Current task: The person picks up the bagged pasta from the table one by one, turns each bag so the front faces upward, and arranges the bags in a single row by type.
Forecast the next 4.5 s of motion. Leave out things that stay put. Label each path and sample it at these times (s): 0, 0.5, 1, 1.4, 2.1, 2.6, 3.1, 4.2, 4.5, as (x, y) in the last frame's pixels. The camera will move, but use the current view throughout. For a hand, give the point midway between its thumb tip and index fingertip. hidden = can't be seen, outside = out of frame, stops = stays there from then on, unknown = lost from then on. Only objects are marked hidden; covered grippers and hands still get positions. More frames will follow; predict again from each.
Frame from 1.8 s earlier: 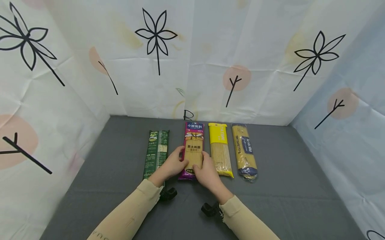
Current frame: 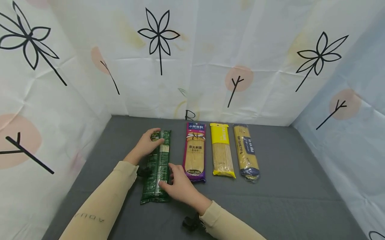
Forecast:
green spaghetti bag with red label: (157, 164) (157, 165) (157, 166) (157, 166) (157, 167) (158, 164) (161, 162) (176, 147) (178, 143)
left hand: (161, 135) (159, 135) (158, 137) (158, 136) (157, 137) (158, 129) (162, 125) (172, 126) (171, 126)
right hand: (162, 173) (161, 176) (161, 177) (161, 177) (160, 178) (161, 179) (161, 176) (177, 158) (180, 157)

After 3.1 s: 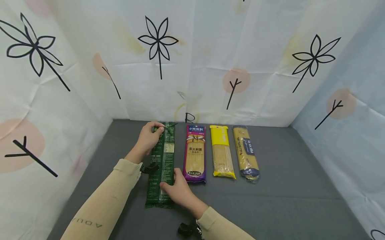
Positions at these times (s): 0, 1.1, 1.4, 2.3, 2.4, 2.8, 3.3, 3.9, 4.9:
green spaghetti bag with red label: (162, 163) (176, 148) (178, 144) (176, 143) (175, 144) (174, 145) (171, 148) (170, 152) (166, 154)
left hand: (162, 128) (172, 128) (171, 128) (170, 134) (169, 135) (167, 134) (164, 131) (167, 150) (160, 153)
right hand: (162, 178) (177, 159) (181, 158) (178, 164) (176, 165) (174, 163) (180, 162) (174, 164) (167, 166)

